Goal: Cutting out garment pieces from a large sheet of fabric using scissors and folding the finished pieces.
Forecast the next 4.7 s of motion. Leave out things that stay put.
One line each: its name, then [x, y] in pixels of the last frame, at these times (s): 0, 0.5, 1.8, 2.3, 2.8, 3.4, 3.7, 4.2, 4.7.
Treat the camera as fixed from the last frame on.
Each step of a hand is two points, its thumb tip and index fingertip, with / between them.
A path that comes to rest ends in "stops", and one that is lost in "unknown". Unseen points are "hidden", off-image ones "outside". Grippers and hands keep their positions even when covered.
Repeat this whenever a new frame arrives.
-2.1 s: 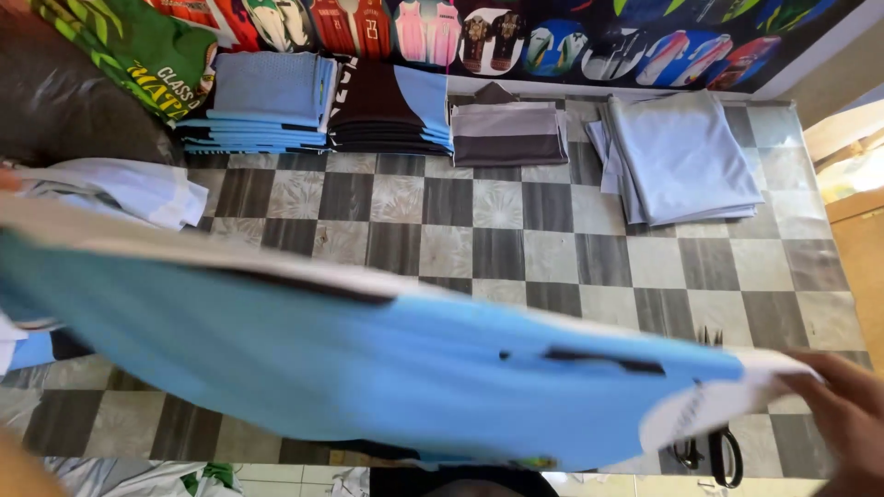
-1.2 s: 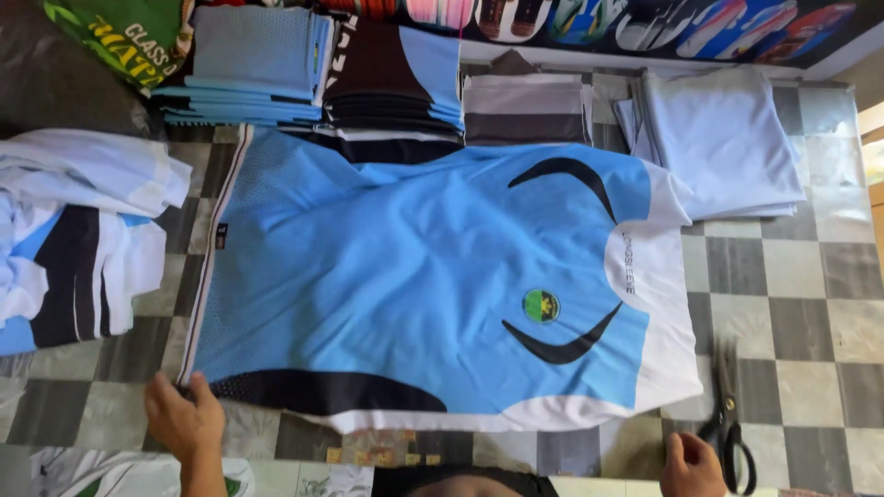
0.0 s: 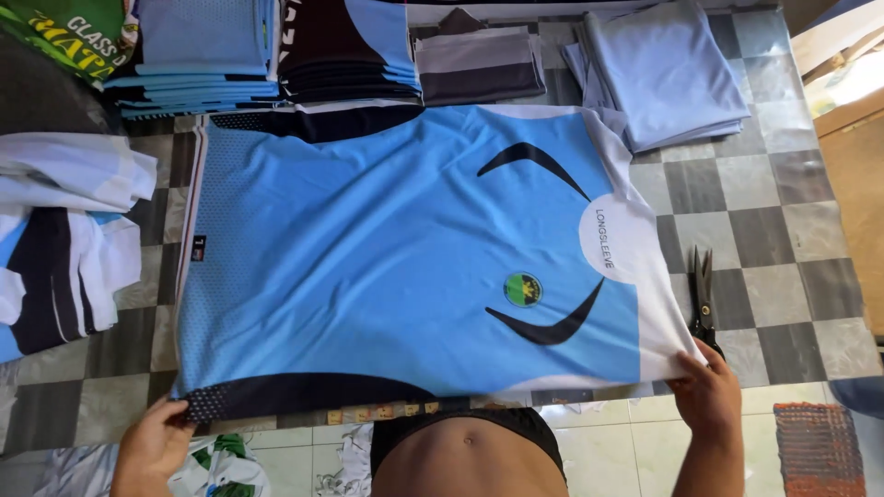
light blue printed jersey fabric with white reverse: [421, 262] [418, 282] [397, 299] [406, 329] [382, 323] [383, 299] [379, 296] stops
left hand: [186, 397]/[187, 383] [101, 465]/[103, 422] [66, 425]/[65, 416] unknown
right hand: [674, 362]/[681, 343] [705, 399]/[711, 384] [728, 445]/[730, 442] [791, 481]/[794, 489] [807, 393]/[806, 378] [660, 265]/[662, 270] [658, 245]/[659, 251] [652, 231]/[654, 235] [601, 246]/[608, 241]

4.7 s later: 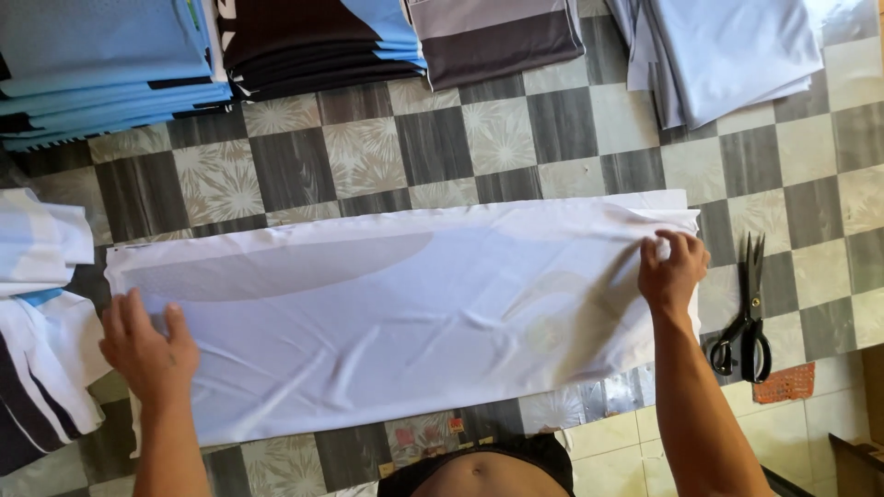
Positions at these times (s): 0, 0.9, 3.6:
light blue printed jersey fabric with white reverse: [407, 318] [403, 317] [388, 277]
left hand: [172, 308]/[140, 292] [100, 266]/[100, 255] unknown
right hand: [651, 239]/[659, 232] [684, 203]/[684, 200] [693, 305]/[697, 306]

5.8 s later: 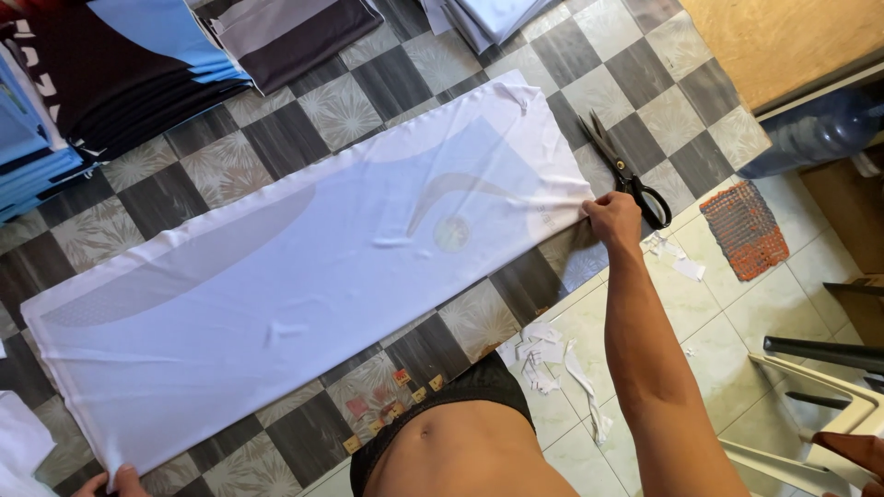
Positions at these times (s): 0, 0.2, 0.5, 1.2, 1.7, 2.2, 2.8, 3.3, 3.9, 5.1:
right hand: [582, 204]/[591, 205] [579, 206]/[585, 207] [582, 209]/[585, 210] [585, 209]/[588, 216] [545, 199]/[552, 182] [540, 173]/[544, 166] [501, 99]/[499, 97] [510, 94]/[501, 93] [509, 89]/[503, 91] [504, 82]/[495, 83]

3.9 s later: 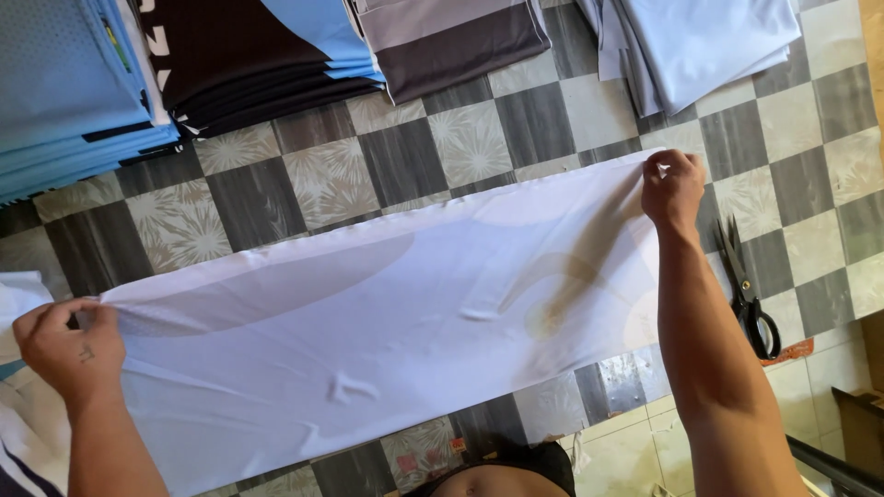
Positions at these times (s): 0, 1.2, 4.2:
light blue printed jersey fabric with white reverse: [394, 318] [386, 312] [372, 294]
right hand: [655, 164]/[646, 162] [652, 155]/[640, 152] [665, 285]/[662, 283]

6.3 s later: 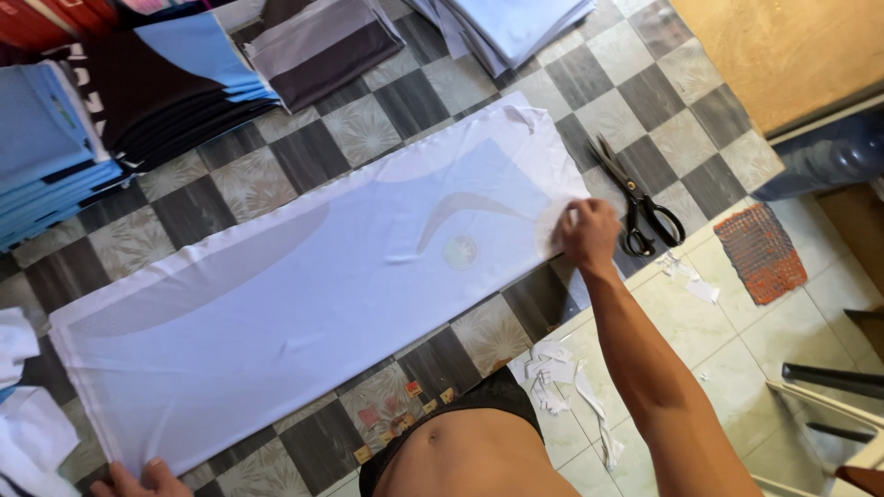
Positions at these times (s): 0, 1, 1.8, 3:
black tailor scissors: [635, 195] [636, 210] [612, 331] [611, 322]
left hand: [149, 453]/[109, 462] [173, 442]/[126, 450] [447, 136]/[447, 140] [450, 132]/[452, 134]
right hand: [565, 214]/[567, 205] [634, 251]/[637, 251] [624, 368]/[612, 369] [622, 362]/[619, 362]

